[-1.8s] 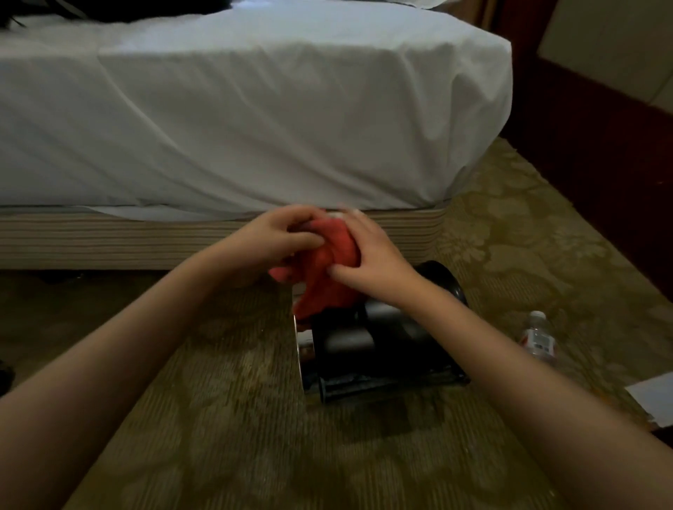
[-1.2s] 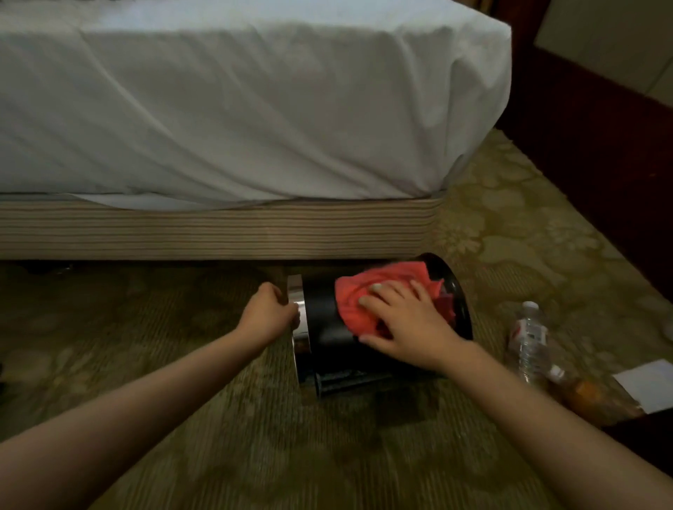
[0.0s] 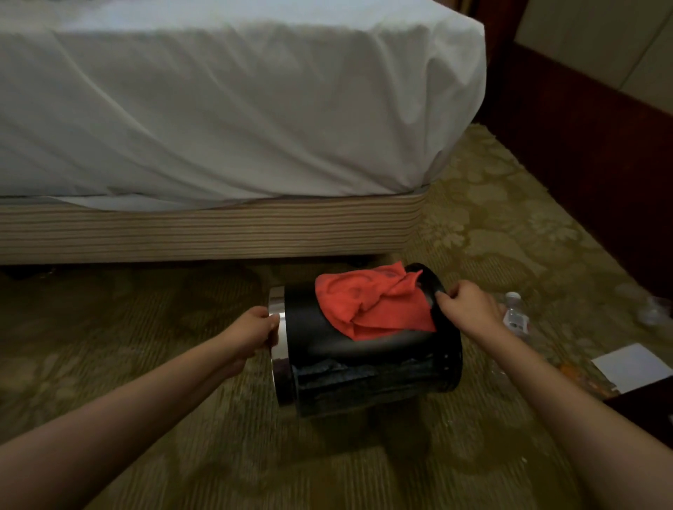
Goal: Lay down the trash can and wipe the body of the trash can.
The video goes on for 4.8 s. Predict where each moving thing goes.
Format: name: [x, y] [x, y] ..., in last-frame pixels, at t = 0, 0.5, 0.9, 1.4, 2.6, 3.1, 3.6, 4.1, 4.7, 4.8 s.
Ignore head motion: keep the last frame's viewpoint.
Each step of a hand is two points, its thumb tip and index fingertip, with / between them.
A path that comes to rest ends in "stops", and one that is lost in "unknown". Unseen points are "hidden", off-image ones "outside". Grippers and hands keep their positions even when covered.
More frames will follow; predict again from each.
black trash can with silver rim: [366, 341] [366, 360] [366, 360] [372, 372] [372, 372] [372, 372] [372, 372] [374, 369] [379, 368] [381, 366]
red cloth: [374, 301] [374, 301] [374, 301] [340, 288] [341, 260] [379, 308] [406, 245] [347, 377] [381, 359] [318, 369]
left hand: [279, 315]/[285, 326] [279, 313]/[277, 294] [283, 324]/[291, 298] [328, 303]/[328, 287] [341, 246]/[338, 246] [356, 285]/[339, 287] [335, 271]/[337, 256] [275, 378]/[277, 315] [283, 375]/[285, 305] [280, 377]/[286, 308]
right hand: [437, 289]/[448, 301] [390, 266]/[396, 248] [333, 275]/[336, 280] [342, 274]/[344, 265] [350, 257]/[358, 245] [397, 297]/[408, 294] [411, 203]/[424, 190] [304, 353]/[300, 309] [343, 339]/[337, 297] [286, 364]/[281, 322]

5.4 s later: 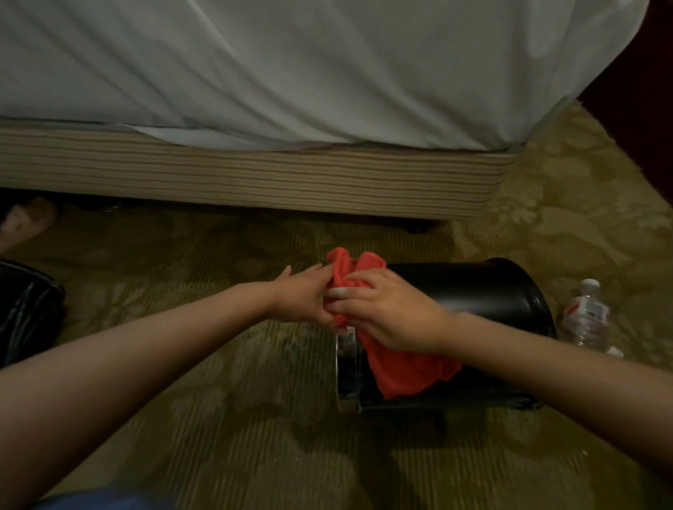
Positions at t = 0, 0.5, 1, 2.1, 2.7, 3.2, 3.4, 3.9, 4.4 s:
black trash can with silver rim: [444, 335] [440, 334] [439, 337] [440, 334] [438, 326] [440, 326] [440, 326] [428, 330] [416, 333]
red cloth: [393, 332] [397, 326] [472, 249] [398, 287] [403, 294] [400, 287] [477, 276] [484, 284] [506, 289]
left hand: [348, 331]/[351, 264] [351, 328]/[350, 264] [351, 326]/[347, 261] [353, 322]/[348, 258] [347, 302]/[346, 252] [350, 305]/[344, 252] [350, 301]/[344, 251] [349, 303]/[345, 252] [455, 323]/[439, 259]
right hand: [350, 320]/[329, 305] [362, 284]/[350, 266] [480, 191]/[478, 188] [356, 301]/[345, 276] [362, 321]/[347, 286] [358, 301]/[346, 266] [442, 288]/[428, 257] [450, 295]/[439, 263] [457, 297]/[452, 267]

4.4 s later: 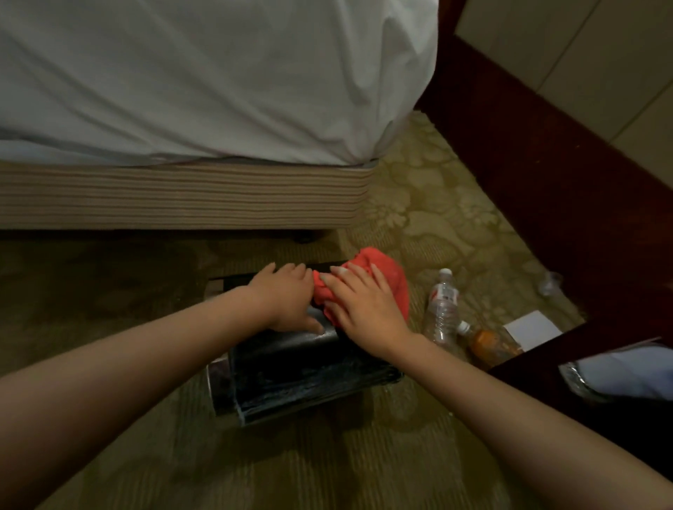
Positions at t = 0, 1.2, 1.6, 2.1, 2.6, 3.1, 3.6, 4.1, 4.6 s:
black trash can with silver rim: [307, 341] [308, 338] [304, 338] [306, 336] [303, 330] stops
red cloth: [366, 288] [387, 303] [390, 324] [387, 320] [384, 307] [380, 295] [372, 292] [369, 290] [373, 295]
left hand: [326, 327]/[311, 268] [336, 318]/[318, 257] [335, 319]/[327, 259] [331, 311]/[339, 262] [324, 296]/[328, 254] [325, 292]/[328, 251] [322, 288]/[325, 249] [322, 287]/[325, 249] [320, 283]/[324, 248]
right hand: [327, 302]/[321, 274] [372, 270]/[371, 255] [391, 320]/[388, 289] [395, 330]/[385, 299] [388, 311]/[380, 284] [376, 281]/[374, 263] [367, 271]/[372, 256] [355, 250]/[363, 247] [359, 257]/[366, 255]

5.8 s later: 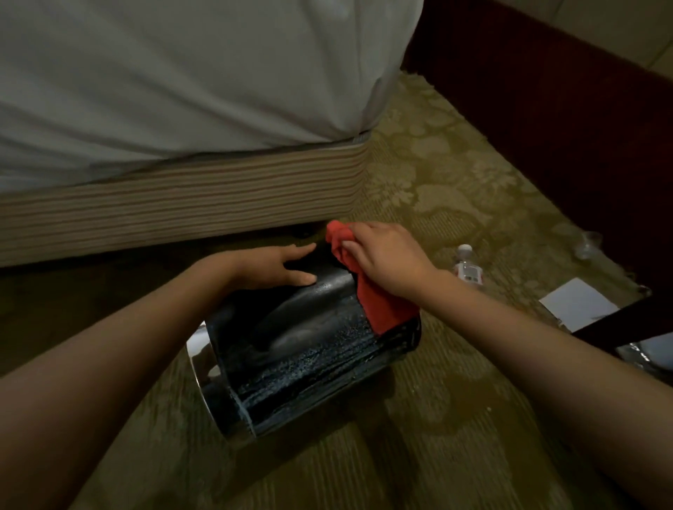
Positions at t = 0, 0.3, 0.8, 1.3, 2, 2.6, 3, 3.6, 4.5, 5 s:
black trash can with silver rim: [303, 336] [298, 334] [298, 321] [296, 320] [293, 315] [293, 320] [297, 321] [301, 324] stops
red cloth: [372, 286] [388, 304] [440, 256] [388, 276] [389, 275] [405, 307] [394, 287] [385, 273] [403, 298] [395, 285]
left hand: [316, 281]/[316, 241] [317, 283]/[322, 242] [332, 255]/[329, 226] [329, 256]/[330, 226] [324, 247]/[328, 223] [330, 262]/[334, 228] [332, 265]/[335, 228] [333, 267]/[337, 230] [338, 271]/[339, 231] [340, 275]/[341, 233]
right hand: [346, 239]/[353, 237] [389, 296]/[381, 268] [445, 242]/[448, 207] [361, 226]/[349, 210] [360, 221]/[351, 208] [400, 283]/[387, 262] [383, 259]/[372, 237] [371, 237]/[360, 217] [409, 296]/[391, 269] [391, 260]/[379, 241]

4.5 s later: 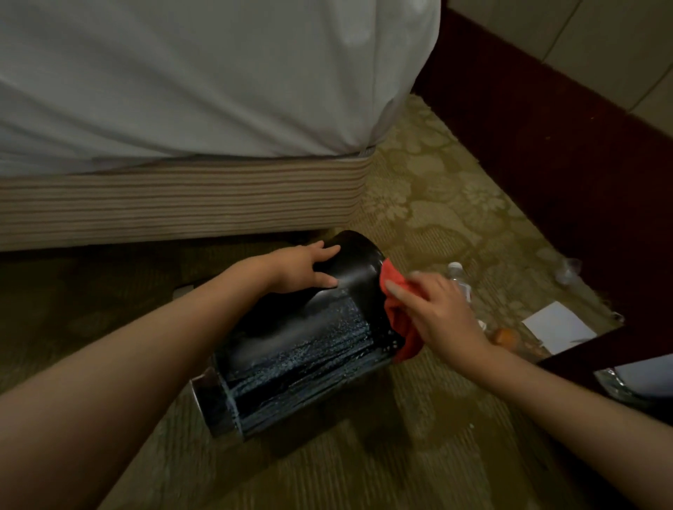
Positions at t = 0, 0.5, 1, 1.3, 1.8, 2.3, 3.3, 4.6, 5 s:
red cloth: [400, 311] [392, 298] [412, 324] [395, 288] [417, 358] [387, 289] [354, 259] [411, 266] [348, 265]
left hand: [338, 281]/[340, 241] [339, 285]/[342, 243] [340, 282]/[342, 243] [337, 280]/[339, 240] [337, 279]/[339, 241] [332, 272]/[332, 237] [269, 317]/[275, 258] [264, 312]/[275, 258] [262, 308]/[273, 256]
right hand: [405, 309]/[389, 282] [390, 273]/[379, 254] [412, 300]/[399, 283] [378, 245]/[365, 232] [414, 317]/[401, 302] [367, 235]/[360, 222] [348, 273]/[341, 253] [405, 298]/[383, 279] [325, 304]/[307, 281]

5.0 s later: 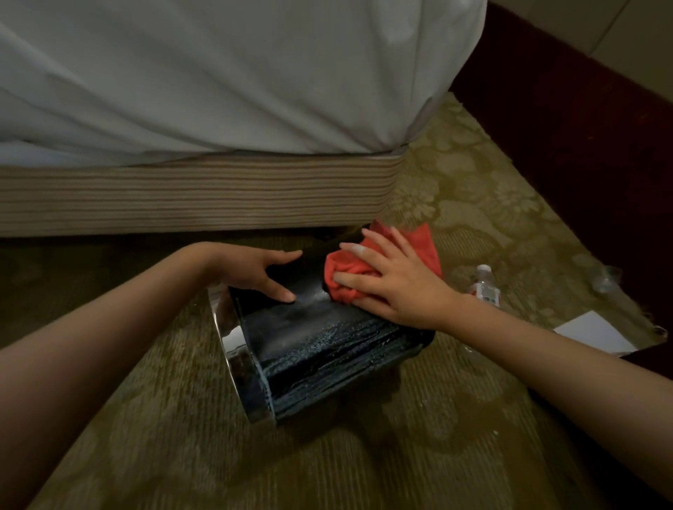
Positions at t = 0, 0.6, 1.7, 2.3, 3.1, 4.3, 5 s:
red cloth: [379, 263] [362, 276] [350, 267] [278, 278] [292, 293] [286, 277] [307, 299]
left hand: [293, 301]/[304, 250] [298, 301]/[305, 250] [293, 299]/[301, 251] [219, 289]/[227, 277] [228, 301]/[234, 284] [228, 288]/[237, 282] [226, 281]/[229, 271]
right hand: [354, 301]/[336, 277] [347, 305]/[326, 292] [336, 306]/[307, 292] [241, 304]/[212, 288] [260, 325]/[236, 311] [248, 292]/[213, 272] [308, 333]/[268, 328]

